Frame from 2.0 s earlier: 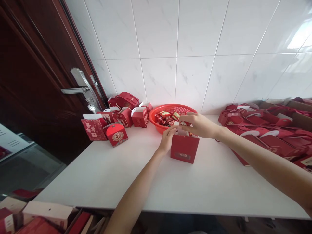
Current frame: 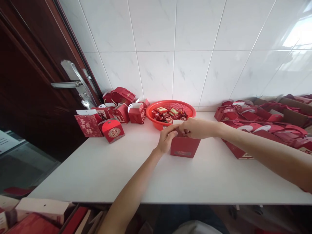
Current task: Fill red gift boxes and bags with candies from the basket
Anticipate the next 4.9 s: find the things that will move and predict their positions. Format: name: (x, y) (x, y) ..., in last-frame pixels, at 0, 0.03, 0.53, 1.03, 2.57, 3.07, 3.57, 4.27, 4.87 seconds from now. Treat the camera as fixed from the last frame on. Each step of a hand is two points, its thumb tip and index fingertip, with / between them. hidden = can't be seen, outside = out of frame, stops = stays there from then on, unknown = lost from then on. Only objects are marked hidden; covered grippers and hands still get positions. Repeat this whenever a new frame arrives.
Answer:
red gift bag with window: (185, 144) (184, 144) (185, 144) (185, 144) (185, 143) (184, 144) (184, 143) (178, 138) (183, 144)
left hand: (176, 132)/(183, 127) (176, 132)/(183, 127) (176, 130)/(183, 126) (176, 129)/(182, 126) (176, 126)/(181, 126) (176, 127)/(181, 126) (173, 124)/(181, 125) (169, 121)/(169, 121) (175, 126)/(175, 126)

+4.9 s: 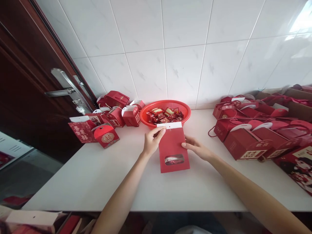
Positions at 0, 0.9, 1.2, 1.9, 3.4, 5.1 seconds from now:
red gift bag with window: (174, 148) (176, 146) (179, 153) (178, 154) (181, 149) (211, 122)
left hand: (165, 130)/(166, 128) (170, 134)/(164, 120) (171, 134)/(167, 124) (169, 133)/(168, 127) (170, 133)/(169, 135) (181, 145)/(180, 145)
right hand: (181, 143)/(173, 138) (187, 135)/(184, 131) (187, 135)/(185, 132) (187, 135)/(183, 127) (190, 131)/(188, 134) (229, 106)/(230, 116)

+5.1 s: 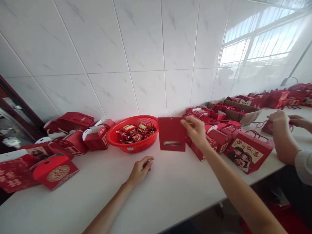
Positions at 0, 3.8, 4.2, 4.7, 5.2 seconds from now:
small red gift box with round gold emblem: (55, 172) (87, 171) (134, 172) (139, 177) (140, 175)
left hand: (154, 161)/(154, 161) (65, 158)/(72, 153) (114, 161)/(124, 157) (131, 163)/(131, 161) (122, 178)/(129, 159)
right hand: (181, 119)/(185, 126) (162, 155)/(162, 168) (133, 157)/(137, 167) (149, 170)/(148, 167) (150, 176)/(146, 160)

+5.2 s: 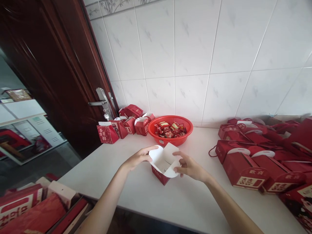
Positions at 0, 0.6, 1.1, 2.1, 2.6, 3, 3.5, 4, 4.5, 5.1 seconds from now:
small red gift box with round gold emblem: (165, 164) (167, 160) (167, 155) stops
dark red wrapped candy: hidden hidden hidden hidden hidden hidden hidden hidden (163, 128) (172, 124)
left hand: (152, 160)/(159, 148) (157, 164)/(157, 149) (157, 159)/(159, 144) (149, 151)/(159, 143) (148, 141)/(152, 144) (149, 140)/(151, 141) (145, 133)/(145, 134) (164, 133)/(165, 130) (167, 129)/(164, 131) (172, 119)/(169, 127)
right hand: (172, 169)/(171, 155) (174, 161)/(174, 149) (177, 156)/(176, 147) (185, 152)/(183, 150) (183, 154)/(181, 154) (183, 154)/(180, 153) (184, 154)/(181, 153) (183, 156)/(180, 156) (184, 156)/(181, 158) (172, 124)/(174, 124)

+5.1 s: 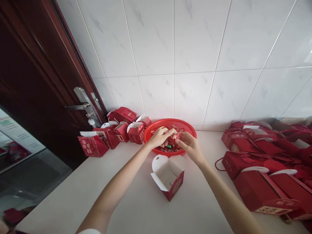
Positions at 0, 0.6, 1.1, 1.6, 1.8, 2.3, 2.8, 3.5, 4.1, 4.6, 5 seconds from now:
dark red wrapped candy: (175, 136) (177, 135) (177, 134) (175, 138) (174, 138) (177, 133) (174, 133) (178, 133) (179, 134) (187, 130) (187, 130)
left hand: (175, 130)/(171, 139) (175, 134)/(171, 143) (177, 139)/(169, 145) (175, 144)/(170, 149) (174, 145)/(172, 148) (175, 135)/(176, 130) (172, 136)/(173, 130) (177, 137)/(177, 135) (176, 132)/(176, 133) (160, 140)/(160, 139) (158, 148)/(160, 143)
right hand: (176, 140)/(177, 137) (177, 137)/(179, 140) (180, 136)/(179, 137) (179, 140)/(179, 138) (180, 137)/(179, 138) (177, 138)/(175, 141) (177, 134)/(179, 133) (176, 135)/(175, 133) (177, 135)/(176, 135) (186, 130)/(185, 130) (185, 131)/(185, 133)

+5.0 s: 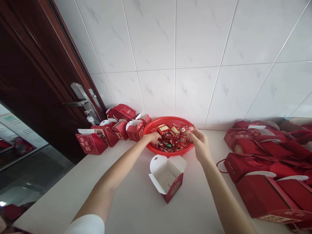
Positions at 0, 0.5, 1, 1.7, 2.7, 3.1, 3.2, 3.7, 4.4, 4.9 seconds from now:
red wrapped candy with white circle: hidden (160, 140) (164, 132) (166, 135) (174, 135) (174, 136) (176, 134) (182, 134) stops
left hand: (157, 147)/(159, 142) (161, 147)/(159, 143) (167, 136)/(165, 134) (168, 134)/(169, 133) (172, 135)/(171, 129) (173, 135)/(173, 131) (174, 136)/(174, 132) (160, 136)/(160, 136) (165, 134)/(164, 133) (161, 136)/(163, 137)
right hand: (186, 130)/(185, 132) (187, 131)/(187, 133) (185, 132)/(185, 135) (182, 134)/(184, 135) (179, 135)/(181, 133) (177, 136)/(178, 133) (176, 137)/(178, 133) (182, 133)/(184, 131) stops

